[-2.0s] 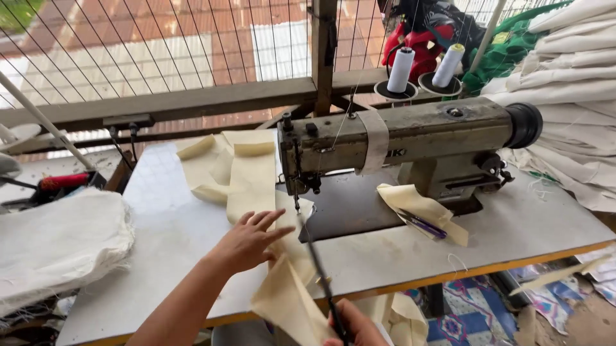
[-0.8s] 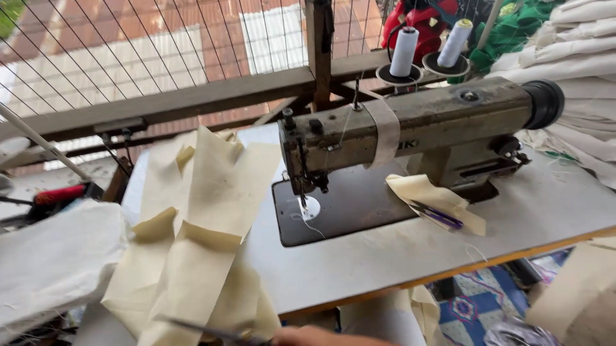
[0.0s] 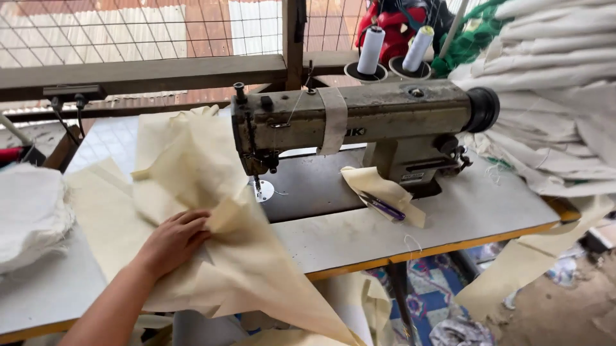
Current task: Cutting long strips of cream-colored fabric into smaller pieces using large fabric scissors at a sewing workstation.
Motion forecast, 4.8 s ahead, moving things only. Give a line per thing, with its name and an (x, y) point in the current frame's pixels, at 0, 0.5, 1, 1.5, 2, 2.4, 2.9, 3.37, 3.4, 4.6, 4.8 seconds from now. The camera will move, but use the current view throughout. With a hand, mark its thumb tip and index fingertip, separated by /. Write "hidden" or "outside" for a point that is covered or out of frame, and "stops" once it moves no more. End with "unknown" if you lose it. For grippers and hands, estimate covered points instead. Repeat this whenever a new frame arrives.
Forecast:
large black fabric scissors: hidden (437, 260) (543, 241) (500, 236) (493, 247) outside outside outside outside outside outside
chain of cream fabric strips: (207, 226) (233, 275) (335, 260) (335, 267) (318, 263) (278, 274) (286, 277) (299, 283) (297, 284) (288, 301) (290, 305)
left hand: (207, 237)/(208, 226) (170, 294)/(173, 283) (449, 272)/(454, 270) outside/(469, 316) (435, 288)/(432, 279) (385, 313)/(392, 313) (389, 323)/(397, 312) (411, 319)/(421, 313) (410, 319)/(419, 310) (345, 324)/(350, 325) (348, 334)/(350, 332)

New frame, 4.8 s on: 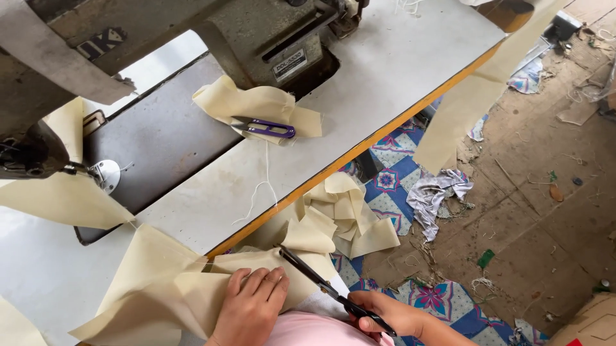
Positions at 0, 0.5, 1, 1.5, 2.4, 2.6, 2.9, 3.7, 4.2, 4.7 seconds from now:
large black fabric scissors: (326, 287) (326, 276) (334, 266) (337, 261) (338, 252) (346, 245) (354, 270) (340, 283) (342, 268) (337, 230)
chain of cream fabric strips: (197, 293) (201, 276) (235, 274) (245, 281) (259, 271) (210, 262) (218, 254) (208, 259) (211, 257) (173, 272)
left hand: (280, 285)/(284, 279) (189, 259)/(175, 236) (232, 281)/(239, 281) (223, 276)/(239, 270) (247, 262)/(250, 259) (274, 247)/(274, 250) (294, 238)/(295, 241) (281, 250)/(288, 239) (291, 248)/(299, 238) (274, 261)/(292, 243)
right hand: (363, 316)/(357, 319) (363, 316)/(342, 316) (363, 308)/(352, 305) (360, 302)/(356, 299) (363, 285)/(353, 292) (362, 277)/(359, 283) (396, 299)/(374, 295) (383, 318)/(359, 324) (360, 309)/(354, 307) (331, 274)/(333, 268)

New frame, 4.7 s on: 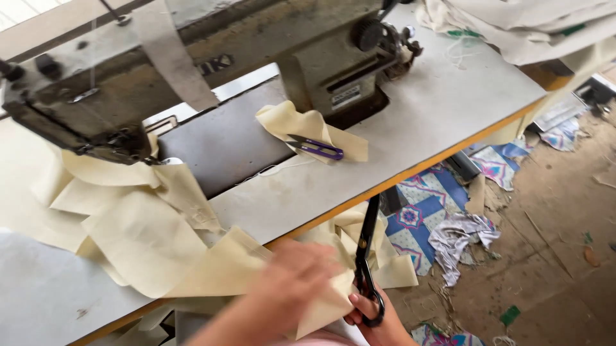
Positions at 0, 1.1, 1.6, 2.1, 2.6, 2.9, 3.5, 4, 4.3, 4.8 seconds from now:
large black fabric scissors: (364, 252) (381, 290) (356, 288) (364, 312) (351, 307) (356, 311) (357, 309) (382, 248) (397, 251) (418, 276)
chain of cream fabric strips: (212, 264) (189, 262) (190, 260) (191, 262) (193, 258) (201, 261) (202, 260) (224, 266) (217, 260) (255, 257)
left hand: (307, 268)/(326, 254) (244, 268)/(248, 269) (248, 271)/(251, 267) (257, 264)/(247, 272) (262, 260)/(266, 256) (258, 261)/(283, 256) (259, 257)/(282, 255) (328, 291)/(341, 256) (285, 268)/(289, 266) (349, 244)/(353, 241)
right hand: (353, 294)/(355, 290) (421, 333)/(395, 329) (387, 322)/(374, 334) outside/(384, 334) outside outside outside (356, 294)/(360, 285) (369, 288)/(373, 283) (426, 328)/(413, 314)

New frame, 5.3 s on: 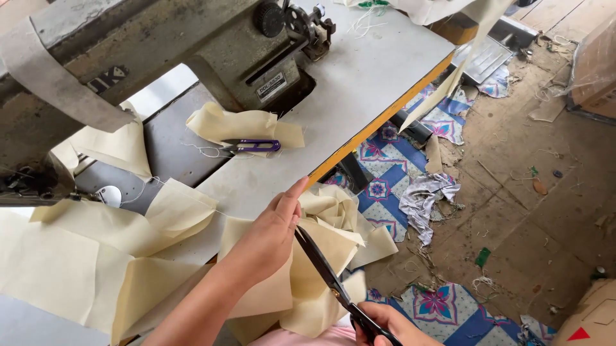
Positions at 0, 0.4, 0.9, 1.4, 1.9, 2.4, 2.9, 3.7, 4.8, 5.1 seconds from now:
large black fabric scissors: (338, 290) (330, 288) (327, 287) (354, 264) (363, 206) (380, 198) (380, 212) (331, 269) (405, 193) (373, 227)
chain of cream fabric strips: (212, 269) (203, 267) (205, 268) (231, 263) (195, 256) (243, 268) (258, 266) (268, 231) (253, 253) (260, 245)
left hand: (288, 222)/(304, 180) (276, 228)/(278, 171) (273, 231)/(283, 182) (290, 236)/(291, 190) (326, 285)/(313, 233) (272, 255)/(283, 247) (255, 247)/(259, 235) (287, 176)/(276, 191) (280, 233)/(284, 239) (290, 206)/(306, 208)
right hand: (378, 336)/(356, 335) (368, 334)/(348, 335) (364, 334)/(343, 334) (343, 320)/(343, 308) (326, 256)/(338, 251) (328, 256)/(345, 240) (349, 268)/(360, 251) (367, 320)/(344, 318) (368, 244)/(380, 238) (373, 286)/(362, 278)

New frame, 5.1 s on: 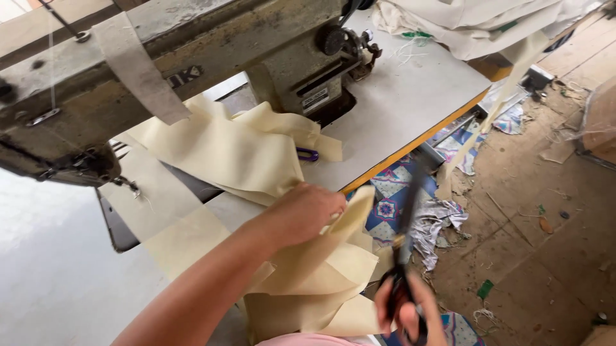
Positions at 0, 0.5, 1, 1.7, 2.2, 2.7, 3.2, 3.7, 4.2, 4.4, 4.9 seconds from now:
large black fabric scissors: (401, 245) (341, 273) (353, 256) (344, 232) (328, 231) (263, 255) (401, 221) (466, 113) (401, 231) (392, 243) (427, 117)
chain of cream fabric strips: (284, 250) (293, 239) (285, 246) (237, 213) (231, 252) (226, 293) (297, 238) (353, 197) (340, 217) (326, 225) (293, 246)
left hand: (318, 216)/(332, 219) (320, 186)/(333, 169) (320, 200)/(331, 185) (307, 287)/(314, 256) unknown
right hand: (401, 303)/(385, 294) (367, 323)/(341, 315) (350, 310)/(344, 305) (327, 292)/(334, 273) (307, 290)/(317, 280) (262, 333)/(270, 296) (379, 271)/(389, 256) (453, 154)/(464, 133) (387, 246)/(392, 225) (373, 260)/(379, 252) (426, 170)/(431, 166)

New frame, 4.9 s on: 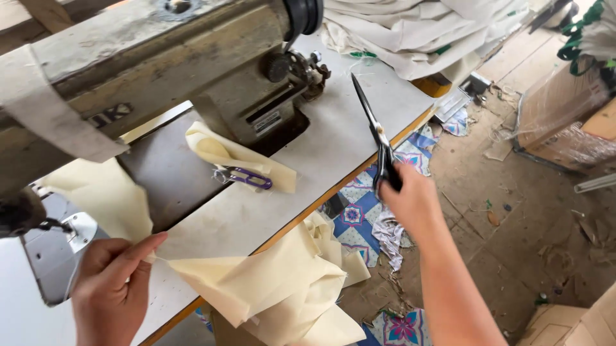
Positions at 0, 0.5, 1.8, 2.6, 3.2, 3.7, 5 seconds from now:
large black fabric scissors: (379, 134) (366, 91) (279, 300) (340, 233) (337, 207) (348, 171) (290, 319)
chain of cream fabric strips: (255, 274) (232, 291) (223, 277) (219, 262) (248, 270) (287, 251) (222, 245)
left hand: (144, 250)/(160, 235) (166, 265)/(180, 249) (252, 243)/(247, 250) (258, 328)/(245, 318) (268, 286)/(259, 277) (296, 288)/(299, 281) (208, 273)/(198, 284)
right hand: (382, 184)/(387, 179) (373, 132)/(386, 133) outside (339, 267)/(321, 276) (321, 273)/(318, 245) (338, 226)/(341, 203) outside

